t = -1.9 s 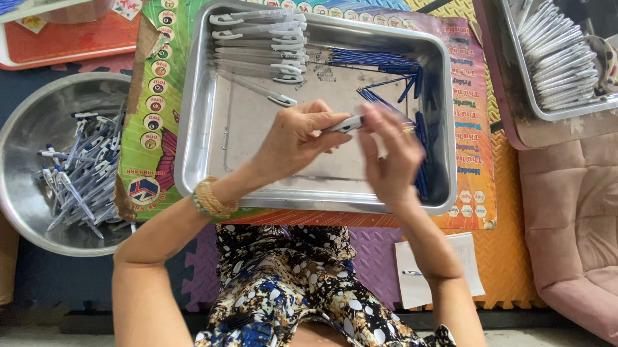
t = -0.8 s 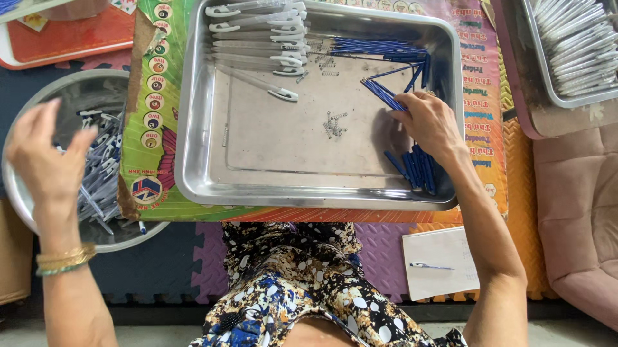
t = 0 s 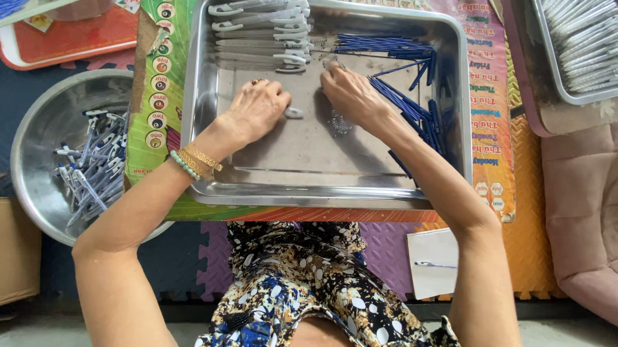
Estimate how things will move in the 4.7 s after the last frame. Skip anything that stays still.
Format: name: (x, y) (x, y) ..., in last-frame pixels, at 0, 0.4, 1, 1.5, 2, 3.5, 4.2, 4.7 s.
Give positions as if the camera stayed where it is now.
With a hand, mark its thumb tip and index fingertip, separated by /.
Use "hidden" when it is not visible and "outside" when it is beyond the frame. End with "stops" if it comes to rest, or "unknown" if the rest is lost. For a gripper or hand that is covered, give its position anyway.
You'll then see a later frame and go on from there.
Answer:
clear pen barrel with white clip: (289, 112) hidden hidden hidden hidden (309, 115) (320, 105) (331, 95)
thin blue ink refill: (397, 68) (397, 68) (395, 85) (393, 100) (396, 109) (348, 117) hidden hidden
small metal spring: hidden (344, 111) (336, 106) (357, 98) (366, 104) (339, 116) hidden hidden
left hand: (296, 117)/(278, 106) (337, 123)/(345, 115) (331, 114)/(334, 105) (350, 102)/(354, 96) (356, 106)/(364, 102) (300, 123)/(302, 115) (342, 119)/(344, 99) (335, 102)/(336, 77)
right hand: (330, 91)/(331, 81) (348, 114)/(351, 103) (400, 71)/(396, 66) (401, 103)/(400, 98) (410, 110)/(404, 106) (366, 115)/(357, 120) (352, 84)/(350, 96) (416, 130)/(420, 123)

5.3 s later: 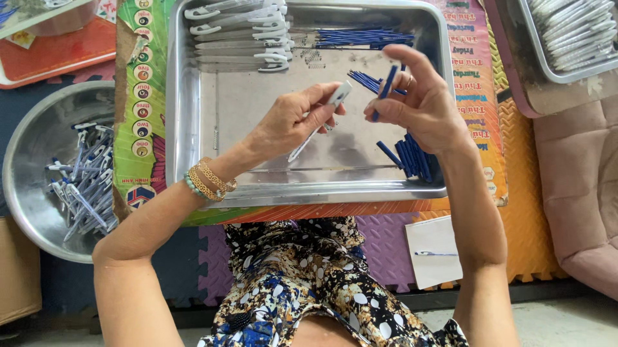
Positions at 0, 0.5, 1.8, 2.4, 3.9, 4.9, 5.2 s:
clear pen barrel with white clip: (323, 114) (337, 110) (333, 139) (326, 129) (308, 113) hidden hidden
left hand: (333, 109)/(347, 86) (337, 118)/(352, 96) (328, 151)/(343, 126) (327, 143)/(337, 117) (313, 129)/(315, 112) (254, 97)/(261, 80) (327, 114)/(330, 103)
right hand: (378, 107)/(387, 53) (392, 70)/(398, 75) (360, 145)/(358, 122) (347, 133)/(350, 115) (328, 105)/(321, 90) (412, 104)/(405, 105) (416, 108)/(416, 104)

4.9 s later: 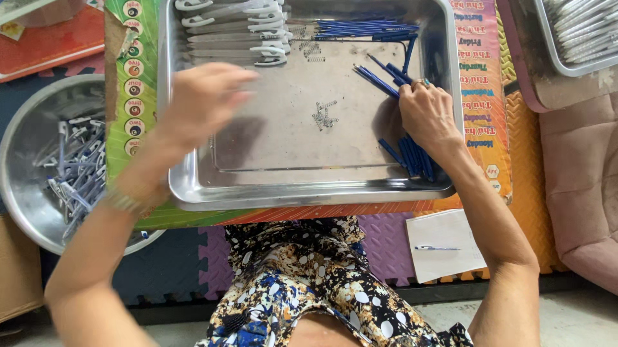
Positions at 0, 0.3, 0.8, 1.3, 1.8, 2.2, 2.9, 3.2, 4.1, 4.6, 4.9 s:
thin blue ink refill: hidden (400, 94) (396, 110) (395, 122) (401, 140) (405, 160) (403, 159) (388, 156) (398, 140) (403, 140) (407, 142)
small metal spring: hidden hidden (342, 98) (346, 116) (349, 141) (341, 150) (340, 151) (342, 152) (353, 139) (350, 121) hidden
clear pen barrel with white clip: hidden hidden hidden hidden hidden hidden hidden hidden (241, 16) (286, 94) (294, 95)
left hand: (250, 94)/(257, 77) (327, 109)/(330, 98) (337, 99)/(338, 96) (343, 111)/(353, 109) (341, 141)/(347, 128) (333, 148)/(336, 139) (334, 152)/(336, 138) (336, 152)/(338, 137) (244, 21)/(242, 13) (246, 80)/(242, 71) (252, 78)/(251, 73)
right hand: (415, 100)/(409, 100) (420, 104)/(420, 99) (420, 115)/(420, 113) (419, 122)/(419, 121) (437, 138)/(458, 126) (477, 170)/(466, 164) (462, 170)/(460, 161) (420, 160)/(417, 159) (410, 137)/(388, 135) (412, 141)/(394, 130) (417, 142)/(396, 129)

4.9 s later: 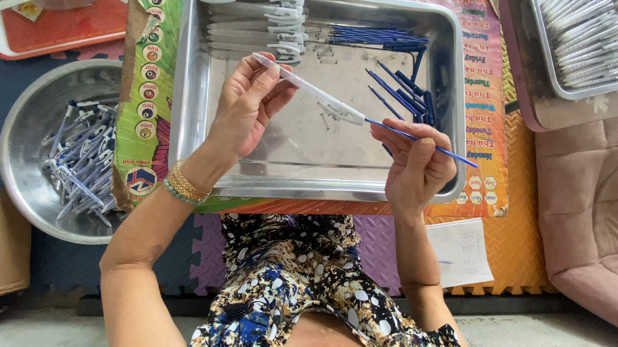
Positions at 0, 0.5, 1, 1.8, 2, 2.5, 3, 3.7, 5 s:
thin blue ink refill: (419, 141) (440, 129) hidden hidden hidden hidden hidden hidden hidden
clear pen barrel with white clip: (311, 90) (358, 111) (333, 122) (337, 124) (340, 126) (342, 130) (341, 132) (347, 118) hidden
blue pen plunger: hidden hidden hidden (406, 102) (403, 106) (387, 114) (383, 120) (370, 108) hidden
left hand: (273, 69)/(272, 64) (309, 99)/(321, 98) (334, 136)/(340, 113) (337, 133)/(350, 112) (339, 135)/(355, 115) (339, 140)/(356, 118) (339, 144)/(353, 122) (339, 134)/(356, 107) (270, 61)/(276, 45)
right hand: (429, 141)/(409, 128) (424, 124)/(399, 116) (389, 100)/(384, 90) (418, 103)/(418, 93) (419, 104)/(415, 97) (390, 109)/(390, 104) (378, 115)/(374, 107) (367, 133)/(367, 97) (409, 119)/(410, 102)

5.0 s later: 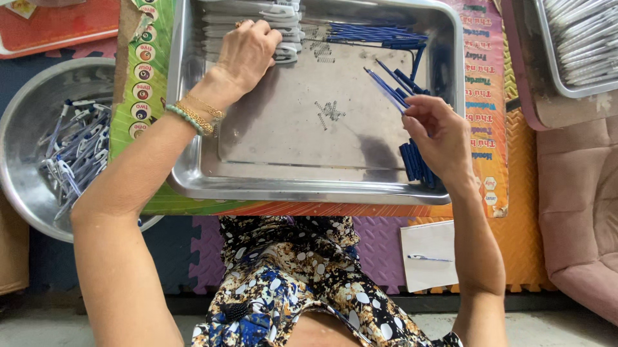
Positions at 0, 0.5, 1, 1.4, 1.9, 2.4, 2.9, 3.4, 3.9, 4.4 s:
clear pen barrel with white clip: hidden (247, 76) (249, 77) (249, 77) (249, 77) (278, 88) (326, 114) (332, 121) (316, 101) (308, 114)
thin blue ink refill: (398, 99) (390, 132) (394, 128) (393, 130) (386, 134) (395, 123) (409, 117) (394, 112) hidden hidden
small metal spring: hidden hidden hidden (339, 120) (343, 128) (365, 121) (360, 112) hidden hidden hidden
left hand: (266, 59)/(271, 43) (317, 113)/(323, 98) (319, 107)/(325, 108) (330, 113)/(338, 114) (342, 131)/(352, 123) (277, 92)/(273, 82) (322, 118)/(330, 109) (331, 125)/(341, 113) (323, 113)/(323, 98) (320, 121)/(326, 99)
right hand: (406, 120)/(408, 103) (397, 134)/(400, 137) (400, 130)/(408, 131) (401, 131)/(409, 131) (389, 135)/(398, 136) (417, 116)/(398, 121) (431, 114)/(430, 117) (391, 101)/(399, 102) (388, 83)/(393, 74) (407, 110)/(405, 102)

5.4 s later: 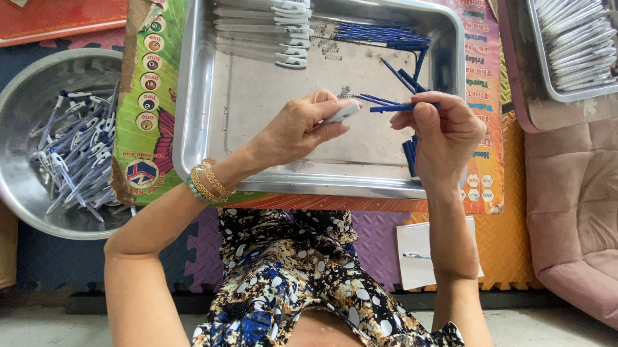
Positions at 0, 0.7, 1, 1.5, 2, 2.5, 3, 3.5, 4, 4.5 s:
clear pen barrel with white clip: (338, 115) (338, 125) (336, 126) (338, 125) (339, 124) (343, 120) (348, 117) stops
blue pen plunger: (404, 107) (388, 112) (383, 109) (384, 116) (384, 113) (390, 112) (385, 112) (381, 111) (376, 111) (375, 116)
left hand: (345, 125)/(355, 108) (345, 137)/(358, 108) (344, 138)/(359, 109) (340, 139)/(354, 114) (343, 138)/(356, 115) (345, 133)/(358, 110) (351, 129)/(363, 106) (352, 131)/(364, 109) (347, 127)/(355, 106) (345, 132)/(357, 110)
right hand: (422, 106)/(413, 103) (397, 106)/(392, 108) (396, 106)/(390, 98) (387, 115)/(389, 109) (378, 109)/(388, 105) (385, 109)/(397, 104) (370, 125)/(370, 107) (375, 123)/(370, 106) (380, 123)/(377, 99) (380, 114)/(377, 109)

